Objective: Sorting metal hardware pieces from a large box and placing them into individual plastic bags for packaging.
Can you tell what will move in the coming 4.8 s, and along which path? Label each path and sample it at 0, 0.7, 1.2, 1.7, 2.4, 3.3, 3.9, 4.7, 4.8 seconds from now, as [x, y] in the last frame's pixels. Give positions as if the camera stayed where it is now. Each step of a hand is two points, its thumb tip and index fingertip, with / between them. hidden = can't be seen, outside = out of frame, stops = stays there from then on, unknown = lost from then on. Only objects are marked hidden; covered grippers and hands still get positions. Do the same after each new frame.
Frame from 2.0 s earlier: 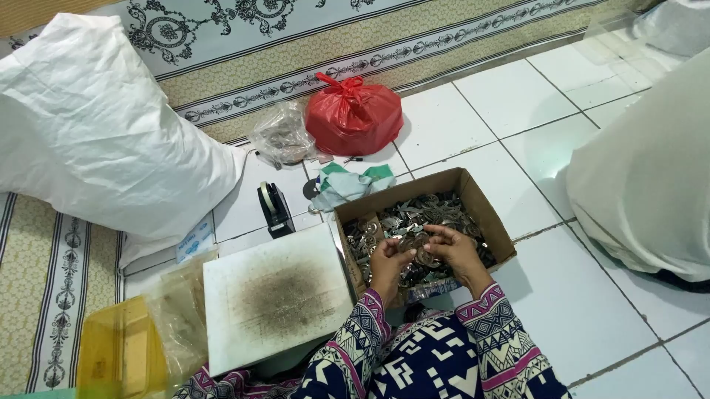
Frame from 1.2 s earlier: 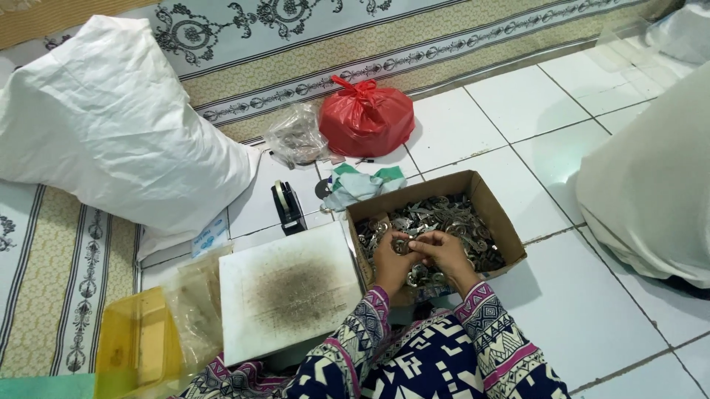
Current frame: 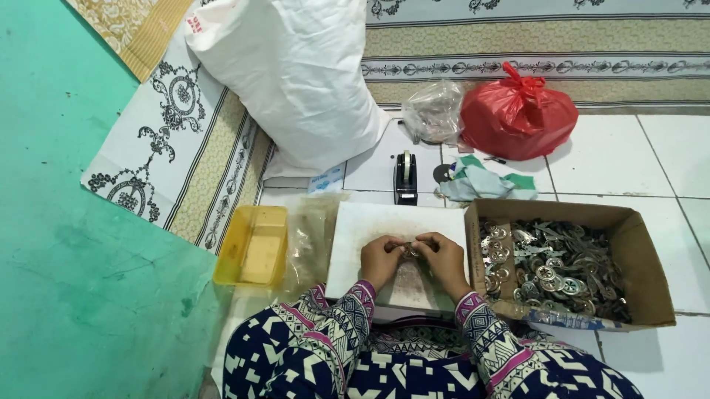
bunch of round metal pieces: [409, 250] [418, 254] [424, 257] stops
bunch of round metal pieces: hidden hidden hidden [552, 278] [546, 254] [409, 248] [414, 252] [422, 256] [422, 256]
left hand: [403, 251]/[403, 246] [437, 252]/[446, 246] [555, 287]/[564, 281] [554, 281]/[560, 273] [556, 252]/[545, 247] [399, 253]/[394, 245] [393, 250]/[396, 242] [510, 285]/[511, 283] [505, 276]/[508, 276]
right hand: [415, 247]/[418, 240] [449, 254]/[447, 240] [579, 286]/[582, 274] [559, 286]/[565, 281] [567, 255]/[572, 247] [415, 245]/[419, 241] [425, 255]/[428, 244] [529, 277]/[529, 271] [521, 284]/[520, 272]

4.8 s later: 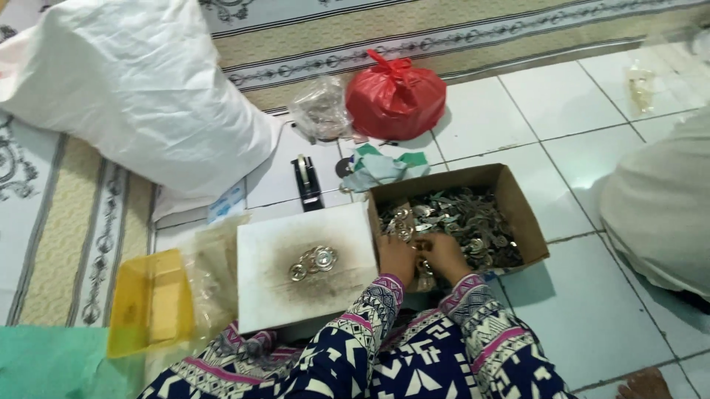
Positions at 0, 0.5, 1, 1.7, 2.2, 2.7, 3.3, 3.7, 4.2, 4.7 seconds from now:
bunch of round metal pieces: hidden hidden [425, 234] [421, 231] [417, 228] [382, 229] [305, 256] [303, 260] [315, 244] [315, 244]
left hand: [405, 252]/[409, 251] [403, 255]/[404, 256] [422, 240]/[419, 237] [416, 223]/[419, 219] [422, 232]/[414, 219] [385, 227]/[380, 218] [297, 267]/[290, 255] [285, 262]/[284, 257] [288, 255]/[293, 246] [411, 250]/[417, 244]
right hand: [421, 255]/[419, 243] [415, 251]/[417, 242] [432, 233]/[437, 228] [437, 227]/[435, 220] [426, 233]/[425, 224] [394, 234]/[395, 218] [304, 263]/[304, 251] [311, 261]/[305, 242] [341, 252]/[335, 238] [431, 243]/[429, 230]

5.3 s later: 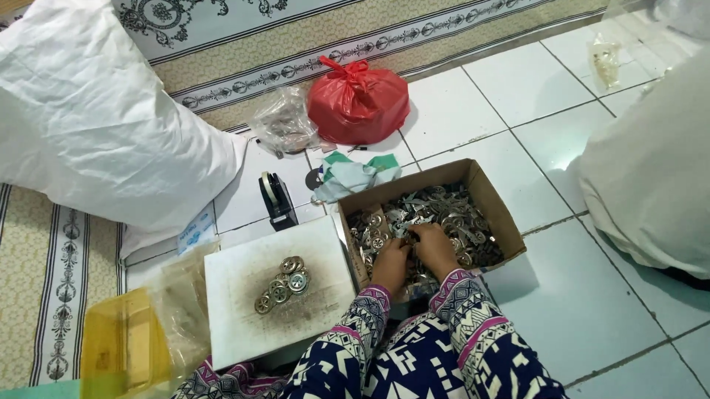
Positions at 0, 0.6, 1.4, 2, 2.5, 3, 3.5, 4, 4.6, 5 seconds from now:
bunch of round metal pieces: hidden [408, 242] [405, 236] [389, 236] [316, 258] [288, 272] [289, 274] [290, 294] stops
left hand: [405, 260]/[408, 251] [401, 254]/[403, 252] [400, 237]/[388, 238] [392, 238]/[377, 239] [316, 265]/[301, 260] [282, 286]/[273, 288] [268, 281]/[266, 277] [378, 262]/[378, 257] [386, 249]/[383, 244] [397, 246]/[400, 239]
right hand: [418, 245]/[409, 228] [420, 245]/[418, 236] [415, 239]/[415, 227] [403, 241]/[407, 228] [331, 265]/[333, 251] [290, 283]/[287, 271] [307, 274]/[301, 263] [399, 243]/[393, 233] [419, 244]/[410, 226] [415, 246]/[415, 225]

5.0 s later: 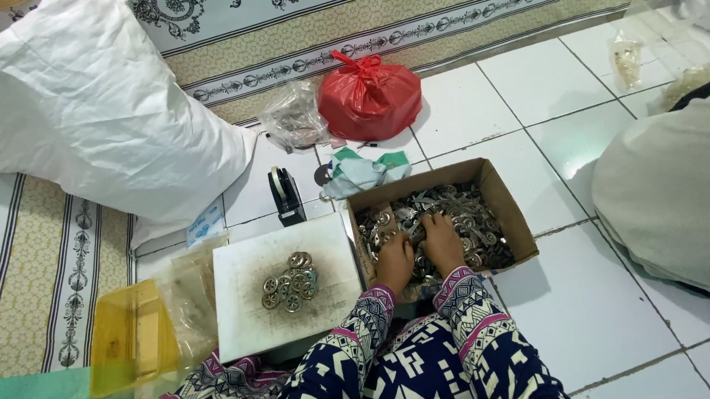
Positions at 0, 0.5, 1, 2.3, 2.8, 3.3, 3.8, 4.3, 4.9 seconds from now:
bunch of round metal pieces: hidden [416, 233] [417, 234] [294, 262] [297, 268] [297, 275] stops
bunch of round metal pieces: hidden hidden hidden hidden hidden hidden hidden [453, 244] [465, 232]
left hand: [406, 244]/[409, 237] [404, 247]/[412, 242] [412, 234]/[410, 237] [273, 280]/[272, 272] [253, 284]/[251, 279] [338, 265]/[340, 259] [454, 264]/[458, 255] [449, 268]/[438, 250] [449, 264]/[445, 251]
right hand: [424, 244]/[425, 223] [424, 235]/[429, 227] [426, 236]/[426, 220] [284, 274]/[287, 258] [298, 267]/[294, 256] [360, 260]/[353, 251] [467, 248]/[471, 246] [450, 253]/[460, 246] [463, 231]/[475, 224]

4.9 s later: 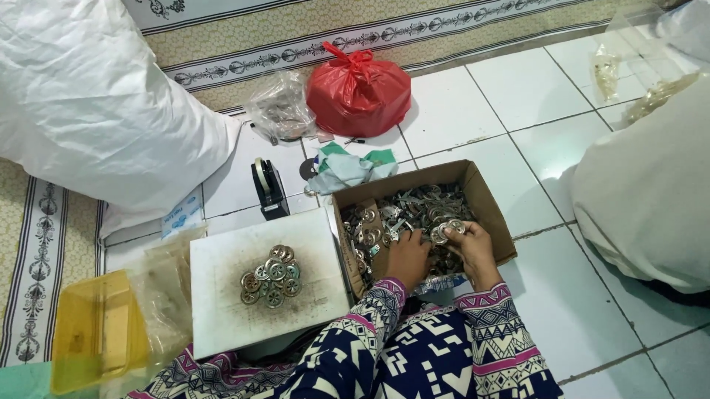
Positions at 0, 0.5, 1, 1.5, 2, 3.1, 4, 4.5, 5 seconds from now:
bunch of round metal pieces: [447, 231] [426, 226] [325, 242] [257, 271] [253, 282] [272, 280] stops
bunch of round metal pieces: hidden hidden hidden hidden hidden [444, 248] [427, 235] [406, 235] [398, 231]
left hand: [430, 262]/[427, 249] [413, 232]/[407, 230] [319, 248]/[314, 240] [250, 281]/[247, 271] [240, 285]/[241, 272] [430, 259]/[436, 247] [420, 234]/[417, 235] [410, 237]/[395, 234] [405, 242]/[389, 232]
right hand: [445, 229]/[456, 223] [425, 230]/[430, 221] [329, 249]/[334, 233] [262, 271]/[269, 272] [270, 275]/[268, 261] [453, 258]/[452, 251] [430, 237]/[428, 227] [419, 241]/[425, 232] [409, 243]/[417, 229]

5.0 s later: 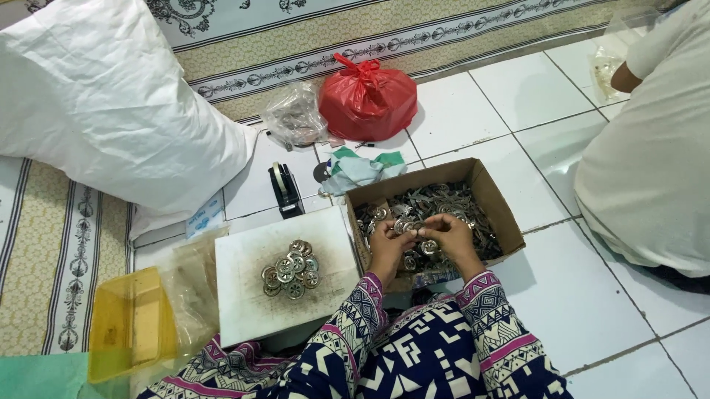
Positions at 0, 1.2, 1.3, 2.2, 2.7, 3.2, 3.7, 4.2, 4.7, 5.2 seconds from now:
bunch of round metal pieces: [408, 225] [284, 261] [281, 264] [293, 271] stops
bunch of round metal pieces: hidden hidden hidden hidden [454, 246] [442, 230] [442, 226] [443, 224] [439, 231] [415, 235]
left hand: [415, 232]/[400, 224] [272, 270]/[267, 266] [266, 273]/[260, 267] [391, 246]/[398, 238] [449, 257]/[450, 244] [439, 233]/[431, 219] [434, 232]/[428, 225] [433, 235]/[424, 220] [431, 226]/[429, 228] [405, 240]/[407, 225]
right hand: [419, 234]/[427, 222] [284, 267]/[289, 254] [286, 272]/[286, 259] [419, 235]/[418, 227] [461, 250]/[458, 241] [448, 238]/[448, 227] [448, 227]/[450, 218] [451, 224]/[457, 212] [444, 230]/[448, 218] [421, 235]/[424, 224]

